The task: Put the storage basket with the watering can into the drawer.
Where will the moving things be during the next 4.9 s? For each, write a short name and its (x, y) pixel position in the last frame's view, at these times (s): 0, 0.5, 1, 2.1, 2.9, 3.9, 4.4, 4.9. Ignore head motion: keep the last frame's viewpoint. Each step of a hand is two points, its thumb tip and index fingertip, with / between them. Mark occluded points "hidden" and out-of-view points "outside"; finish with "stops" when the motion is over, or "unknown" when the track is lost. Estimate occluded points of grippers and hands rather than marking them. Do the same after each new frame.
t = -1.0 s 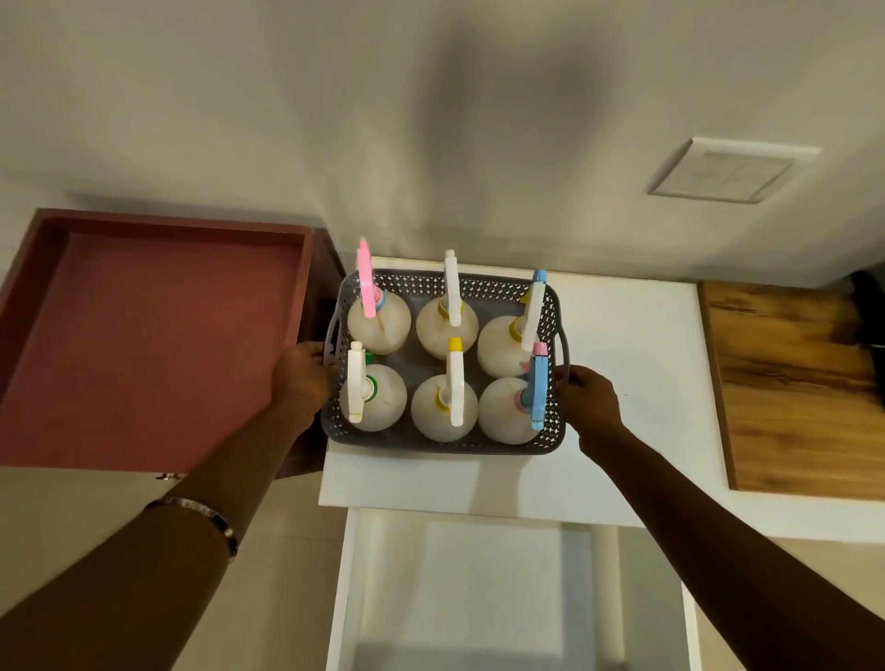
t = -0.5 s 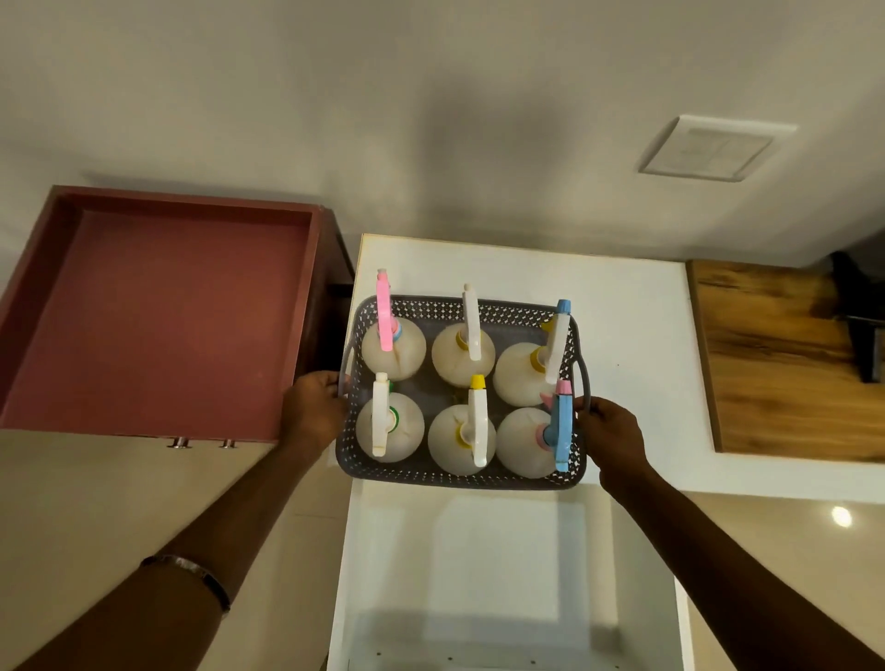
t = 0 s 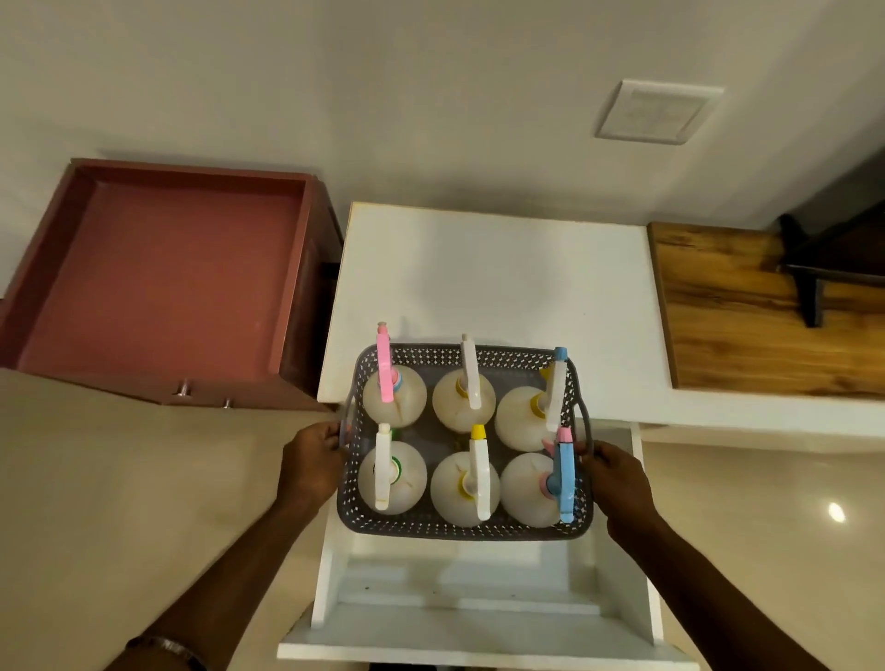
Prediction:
gray storage basket with spray bottles: (465, 440) (489, 527) (484, 513) (481, 505) stops
white drawer: (487, 540) (487, 540) (487, 540) (487, 540) (487, 540) (487, 540) (487, 540) (488, 512)
left hand: (353, 443)/(359, 433) (382, 532)/(380, 521) (396, 513)/(387, 506) (403, 508)/(396, 504) (398, 528)/(391, 514) outside outside (368, 614)/(392, 619)
right hand: (581, 450)/(568, 451) (596, 537)/(589, 539) (574, 530)/(569, 529) (556, 519)/(553, 516) (568, 530)/(560, 535) outside outside (588, 628)/(544, 637)

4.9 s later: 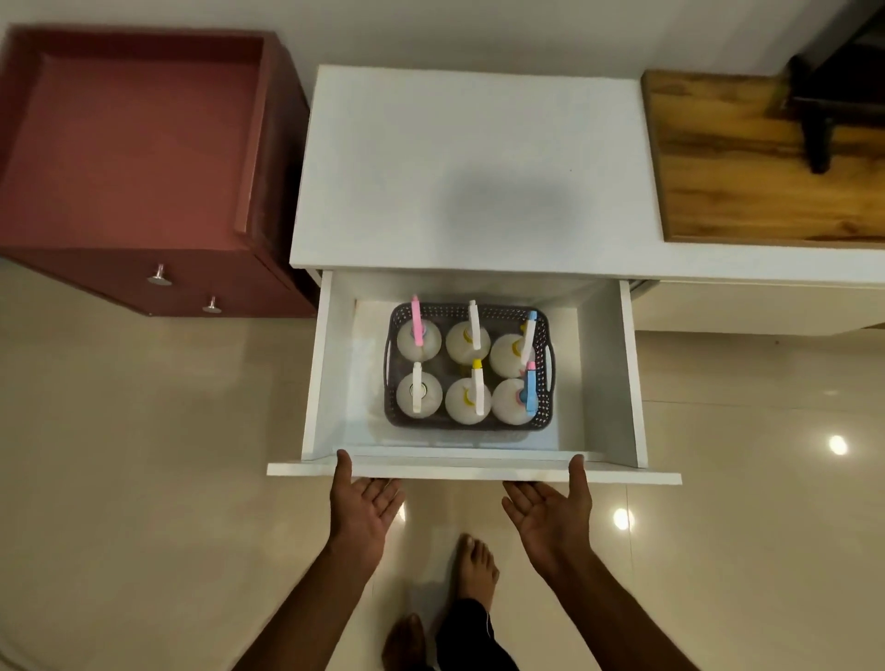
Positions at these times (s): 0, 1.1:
white drawer: (474, 376) (475, 296)
left hand: (349, 450)/(378, 468) (365, 261)/(384, 302)
right hand: (571, 456)/(530, 481) (563, 270)/(526, 312)

